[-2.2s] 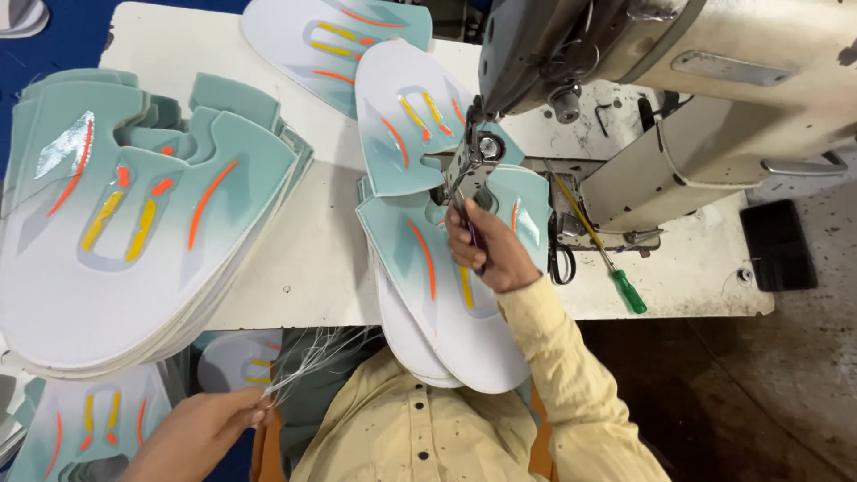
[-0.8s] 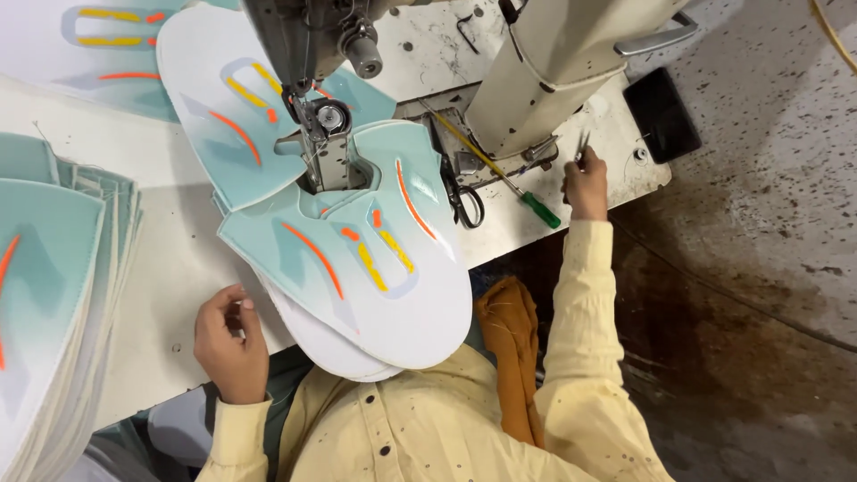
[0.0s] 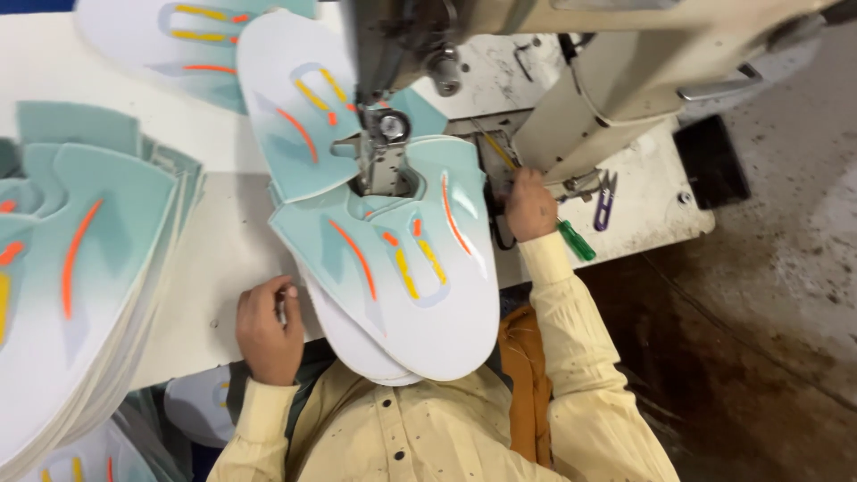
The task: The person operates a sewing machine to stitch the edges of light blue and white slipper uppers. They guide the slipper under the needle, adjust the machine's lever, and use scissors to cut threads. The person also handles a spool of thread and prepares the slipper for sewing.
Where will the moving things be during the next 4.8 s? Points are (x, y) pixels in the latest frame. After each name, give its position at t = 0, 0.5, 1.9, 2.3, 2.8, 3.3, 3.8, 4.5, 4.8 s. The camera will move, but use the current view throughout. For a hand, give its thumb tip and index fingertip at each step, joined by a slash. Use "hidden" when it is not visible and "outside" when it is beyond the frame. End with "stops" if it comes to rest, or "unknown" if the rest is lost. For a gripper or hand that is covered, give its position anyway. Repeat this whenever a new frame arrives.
purple thread snips: (604, 201) (604, 201) (604, 201) (604, 201) (609, 197) (557, 244) (519, 266) (500, 179) (507, 161)
light blue and white slipper upper: (316, 102) (316, 102) (314, 104) (271, 41) (276, 73) stops
light blue and white slipper upper: (415, 270) (415, 270) (415, 270) (415, 270) (415, 270) (415, 272) (425, 261) (400, 192) (407, 184)
left hand: (289, 289)/(286, 278) (291, 295)/(287, 287) (299, 141)/(239, 113) (246, 102)/(207, 83) (295, 299)/(273, 279) (356, 334)/(322, 291) (382, 304)/(378, 270) (338, 210)/(343, 199) (355, 206)/(357, 202)
right hand: (501, 193)/(516, 177) (490, 155)/(487, 138) (377, 89)/(361, 117) (398, 93)/(396, 97) (595, 196)/(606, 190) (555, 243)/(561, 238) (487, 266)/(515, 258) (473, 184)/(479, 166) (476, 164)/(480, 146)

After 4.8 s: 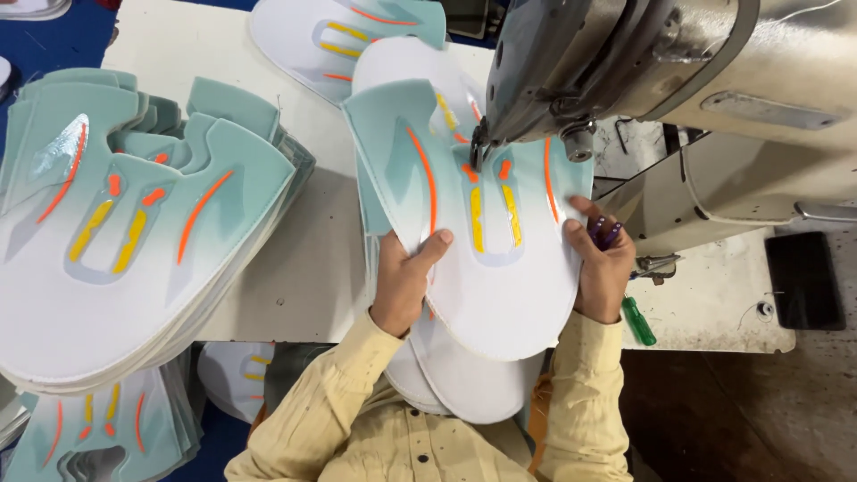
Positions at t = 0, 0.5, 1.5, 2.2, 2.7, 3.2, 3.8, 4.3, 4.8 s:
purple thread snips: (607, 232) (623, 214) hidden (606, 202) (611, 158) (549, 284) (542, 294) (606, 227) (612, 182)
light blue and white slipper upper: (422, 67) (422, 67) (358, 15) hidden hidden hidden hidden hidden hidden
light blue and white slipper upper: (491, 221) (488, 205) (492, 200) (489, 192) (486, 155) (506, 184) (505, 195) (500, 204) (480, 156)
left hand: (446, 237)/(446, 232) (366, 192)/(369, 179) (363, 134)/(343, 106) (448, 233)/(435, 199) (453, 173)/(442, 150) (460, 234)/(452, 204) (450, 222)/(455, 210) (408, 224)/(390, 185) (407, 156)/(390, 119)
right hand: (569, 223)/(577, 206) (594, 210)/(585, 199) (600, 136)/(602, 142) (553, 195)/(554, 177) (560, 159)/(560, 151) (513, 269)/(528, 233) (515, 279)/(529, 239) (582, 225)/(597, 215) (570, 178)/(569, 183)

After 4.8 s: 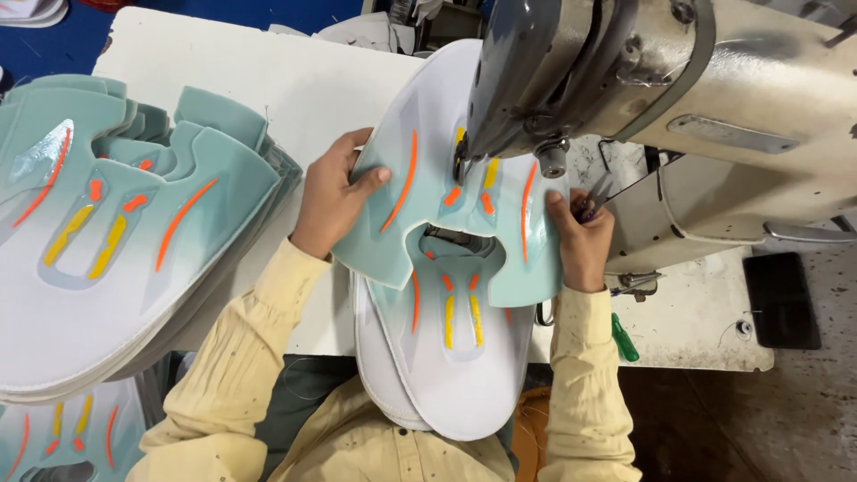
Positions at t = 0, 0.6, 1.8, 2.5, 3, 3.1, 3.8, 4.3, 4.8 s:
purple thread snips: (591, 199) hidden (575, 245) hidden hidden hidden (589, 213) (582, 179) (584, 198)
light blue and white slipper upper: (455, 171) (430, 148) (430, 148) (435, 102) (444, 76) (445, 77) (341, 31) hidden hidden
light blue and white slipper upper: (461, 328) (450, 332) (470, 245) (491, 227) (491, 227) (491, 227) (475, 226) (466, 183) (477, 171)
left hand: (391, 170)/(375, 134) (392, 347)/(352, 295) (416, 230)/(408, 194) (390, 108)/(391, 64) (399, 74)/(397, 23) (402, 68)/(400, 15) (435, 269)/(419, 227) (432, 219)/(420, 185) (431, 182)/(430, 164)
right hand: (552, 195)/(551, 200) (517, 338)/(539, 316) (542, 231)/(539, 221) (509, 156)/(512, 125) (500, 130)/(488, 110) (491, 131)/(479, 106) (542, 215)/(550, 185) (534, 179)/(541, 164) (541, 191)/(549, 180)

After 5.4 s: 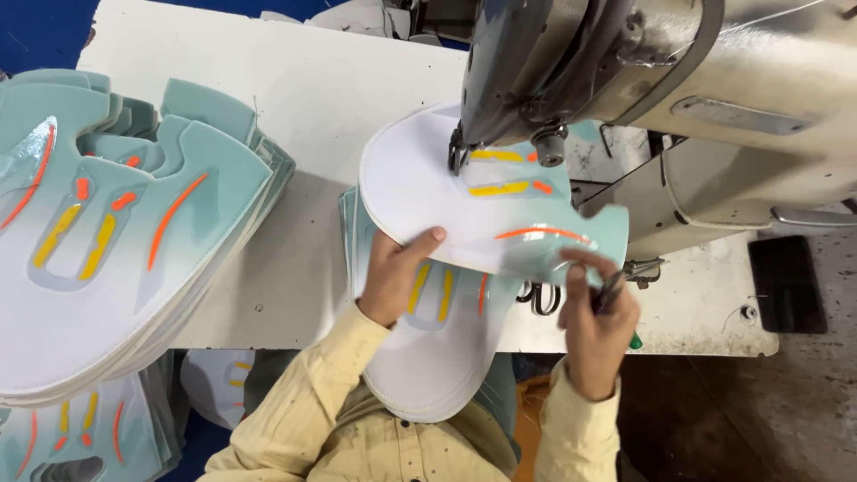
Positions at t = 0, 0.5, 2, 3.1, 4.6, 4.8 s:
purple thread snips: (609, 291) (528, 304) (522, 340) (574, 288) hidden hidden
light blue and white slipper upper: (485, 185) (492, 194) (431, 140) (431, 140) (414, 42) (335, 18)
light blue and white slipper upper: (428, 315) (428, 315) (427, 302) (463, 263) (473, 210) (473, 210)
left hand: (440, 236)/(441, 215) (439, 250)/(440, 228) (369, 313)/(336, 271) (408, 270)/(406, 235) (367, 54)/(350, 6) (338, 70)/(298, 38)
right hand: (559, 270)/(554, 258) (503, 288)/(520, 253) (510, 325)/(524, 300) (529, 277)/(537, 255) (487, 126)/(481, 105) (557, 141)/(567, 125)

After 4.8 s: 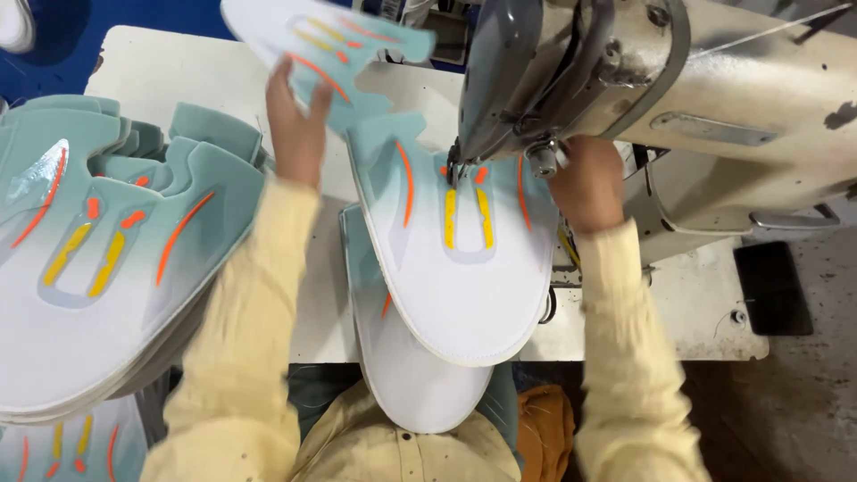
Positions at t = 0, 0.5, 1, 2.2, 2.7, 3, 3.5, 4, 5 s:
purple thread snips: hidden (572, 236) (572, 187) (541, 298) (603, 305) (574, 255) (550, 308) (528, 357) (570, 244)
light blue and white slipper upper: (465, 225) (466, 223) (468, 186) (480, 207) (467, 219) (463, 210) (443, 176) (434, 170) (434, 170)
light blue and white slipper upper: (423, 388) (423, 388) (423, 388) (423, 388) (423, 388) (423, 388) (423, 388) (430, 328) (469, 241)
left hand: (332, 95)/(293, 66) (418, 265)/(409, 233) (425, 207)/(420, 182) (422, 248)/(428, 241) (377, 283)/(373, 253) (362, 243)/(356, 214) (333, 226)/(332, 209) (389, 344)/(353, 297) (415, 237)/(408, 212)
right hand: (542, 157)/(551, 142) (527, 231)/(561, 191) (534, 184)/(534, 182) (512, 284)/(526, 253) (560, 283)/(553, 281) (538, 246)/(541, 246) (566, 248)/(550, 238) (500, 344)/(514, 322) (541, 232)/(540, 214)

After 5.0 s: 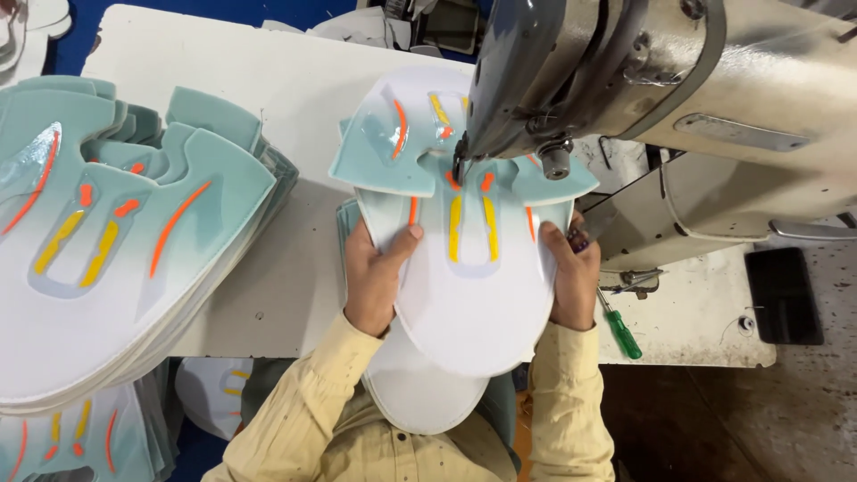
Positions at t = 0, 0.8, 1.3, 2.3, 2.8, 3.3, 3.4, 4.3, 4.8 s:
purple thread snips: (577, 238) hidden hidden (581, 190) (502, 301) (565, 289) (544, 302) (589, 240) (560, 304)
light blue and white slipper upper: (431, 123) (437, 80) (381, 26) hidden hidden hidden hidden hidden hidden
light blue and white slipper upper: (471, 236) (477, 220) (477, 220) (471, 170) (484, 187) (490, 194) (489, 197) (466, 193) (449, 155)
left hand: (416, 229)/(409, 203) (392, 91)/(397, 51) (351, 91)/(307, 49) (429, 211)/(424, 182) (452, 265)/(448, 236) (417, 227)/(418, 209) (416, 234)/(416, 209) (372, 223)/(359, 189) (342, 209)/(340, 187)
right hand: (548, 225)/(547, 206) (510, 136)/(508, 109) (544, 153)/(555, 139) (544, 187)/(542, 173) (492, 279)/(518, 243) (534, 275)/(548, 239) (519, 287)/(535, 250) (550, 230)/(551, 233) (555, 260)/(557, 244)

